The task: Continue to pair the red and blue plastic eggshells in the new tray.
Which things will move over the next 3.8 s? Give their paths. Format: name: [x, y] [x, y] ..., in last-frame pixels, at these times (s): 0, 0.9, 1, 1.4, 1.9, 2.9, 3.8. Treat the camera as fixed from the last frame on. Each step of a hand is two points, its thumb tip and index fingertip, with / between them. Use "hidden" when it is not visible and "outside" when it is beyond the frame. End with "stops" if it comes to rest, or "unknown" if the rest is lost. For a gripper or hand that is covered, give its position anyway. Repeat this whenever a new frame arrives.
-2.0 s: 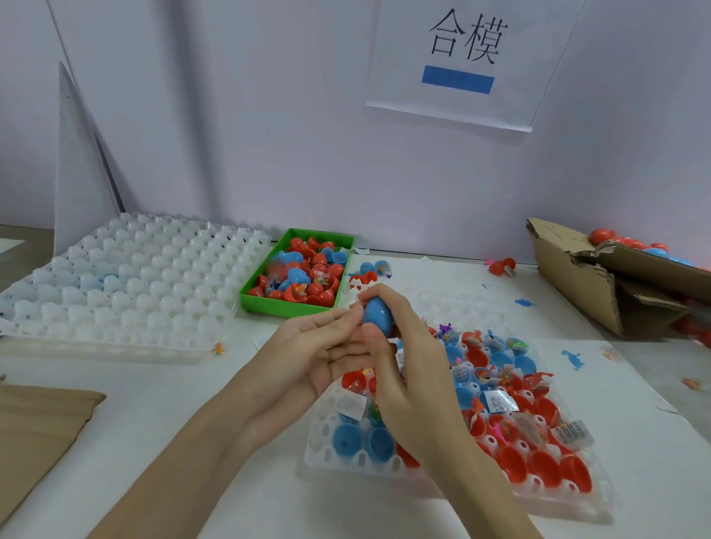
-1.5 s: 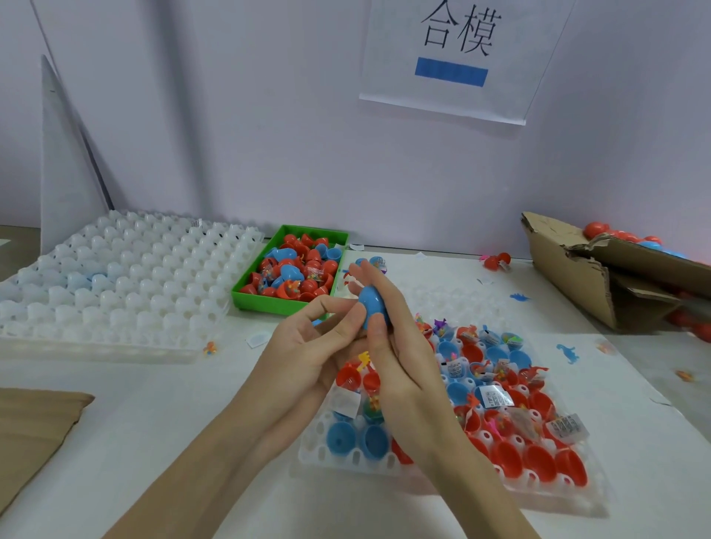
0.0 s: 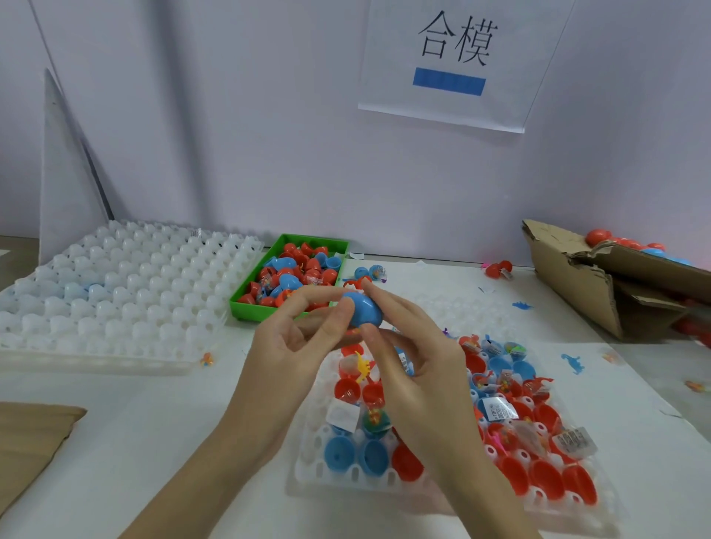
blue plastic egg with pink toy: [362, 310] [362, 313] [361, 312] [363, 312] [363, 312] [360, 317] [361, 342]
left hand: [351, 295]/[353, 289] [343, 310]/[349, 290] [342, 307]/[355, 286] [346, 307]/[354, 286] [344, 305]/[345, 293] [374, 342]/[360, 288] [376, 341]/[381, 331]
right hand: [365, 330]/[367, 281] [370, 329]/[367, 287] [367, 330]/[365, 286] [372, 328]/[371, 282] [362, 330]/[368, 288] [371, 317]/[335, 303] [364, 337]/[334, 338]

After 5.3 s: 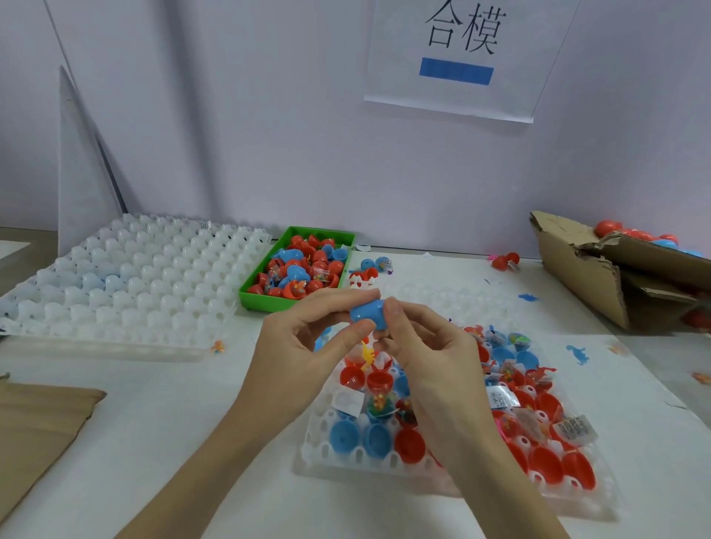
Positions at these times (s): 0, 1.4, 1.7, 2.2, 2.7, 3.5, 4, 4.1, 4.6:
left hand: [365, 324]/[369, 290] [366, 321]/[365, 275] [357, 315]/[361, 276] [358, 317]/[360, 277] [355, 317]/[359, 281] [367, 321]/[357, 281] [366, 317]/[358, 277] [364, 314]/[358, 276] [375, 327]/[368, 289]
right hand: [391, 296]/[378, 295] [390, 304]/[381, 285] [394, 310]/[386, 284] [391, 313]/[393, 279] [395, 310]/[388, 281] [394, 305]/[381, 291] [406, 300]/[384, 291] [409, 300]/[389, 289] [391, 306]/[375, 293]

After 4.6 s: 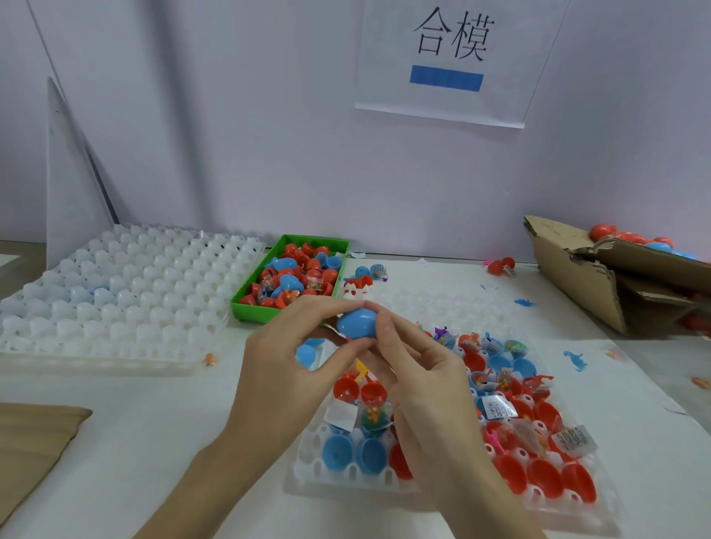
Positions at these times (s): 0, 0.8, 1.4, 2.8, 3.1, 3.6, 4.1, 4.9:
blue plastic egg with pink toy: [359, 325] [240, 274] stops
blue plastic egg with toy and label: hidden [398, 342] [398, 342] [398, 342] [398, 342] [398, 342] [398, 340] [351, 323]
left hand: [366, 339]/[359, 300] [311, 335]/[319, 323] [316, 349]/[336, 337] [324, 338]/[335, 323] [324, 337]/[335, 319] [336, 345]/[346, 331] [328, 340]/[335, 332] [357, 338]/[344, 313]
right hand: [382, 317]/[366, 303] [433, 318]/[419, 312] [492, 313]/[474, 306] [393, 325]/[387, 323] [383, 317]/[386, 309] [433, 304]/[416, 295] [394, 332]/[392, 321] [359, 314]/[376, 302]

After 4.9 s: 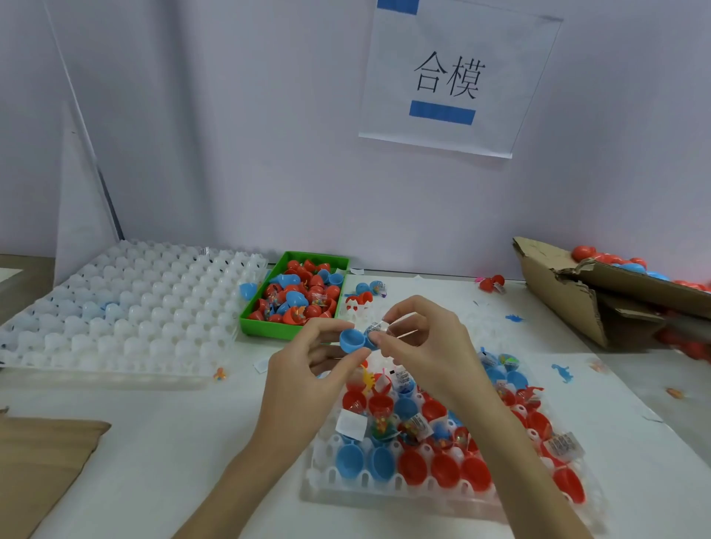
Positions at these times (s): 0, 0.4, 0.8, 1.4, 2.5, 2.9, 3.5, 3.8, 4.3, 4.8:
blue plastic egg with toy and label: [362, 339] [367, 344] [369, 339] [366, 355] [366, 357] [362, 356] [359, 346] [362, 337] stops
left hand: [367, 353]/[354, 329] [372, 355]/[358, 335] [368, 349]/[362, 326] [372, 369]/[375, 322] [377, 368]/[368, 346] [369, 359]/[373, 354] [358, 349]/[363, 333] [361, 347]/[361, 317] [361, 345]/[351, 310] [361, 345]/[352, 314]
right hand: [368, 330]/[383, 320] [390, 319]/[383, 320] [393, 328]/[387, 326] [375, 347]/[378, 339] [376, 334]/[372, 334] [376, 329]/[369, 330] [377, 325]/[371, 321] [380, 320]/[377, 311] [381, 322]/[370, 306] [377, 325]/[359, 322]

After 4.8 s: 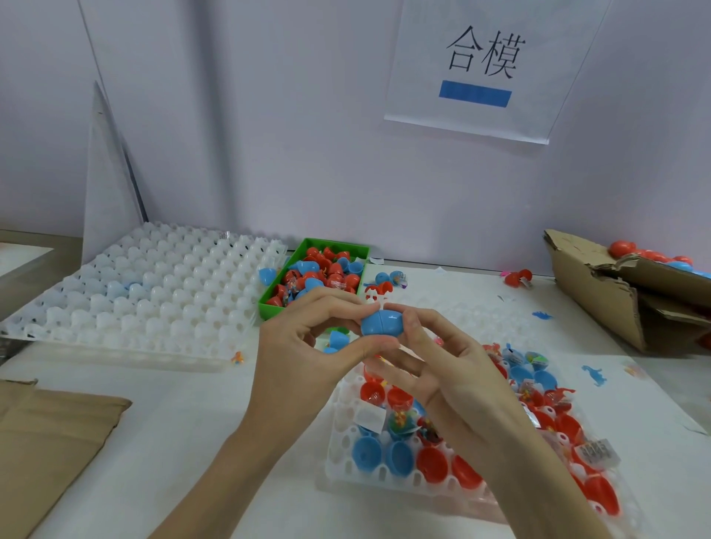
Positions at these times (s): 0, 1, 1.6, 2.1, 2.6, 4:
blue plastic egg with toy and label: [382, 325] [378, 324] [377, 320] [376, 320] [380, 329] [464, 256]
left hand: [384, 335]/[376, 302] [388, 328]/[390, 315] [379, 316]/[401, 301] [368, 313]/[398, 298] [376, 317]/[383, 317] [348, 309]/[361, 318]
right hand: [401, 315]/[382, 311] [393, 324]/[344, 317] [388, 314]/[352, 306] [380, 322]/[368, 303] [364, 351]/[383, 299] [477, 259]/[447, 263]

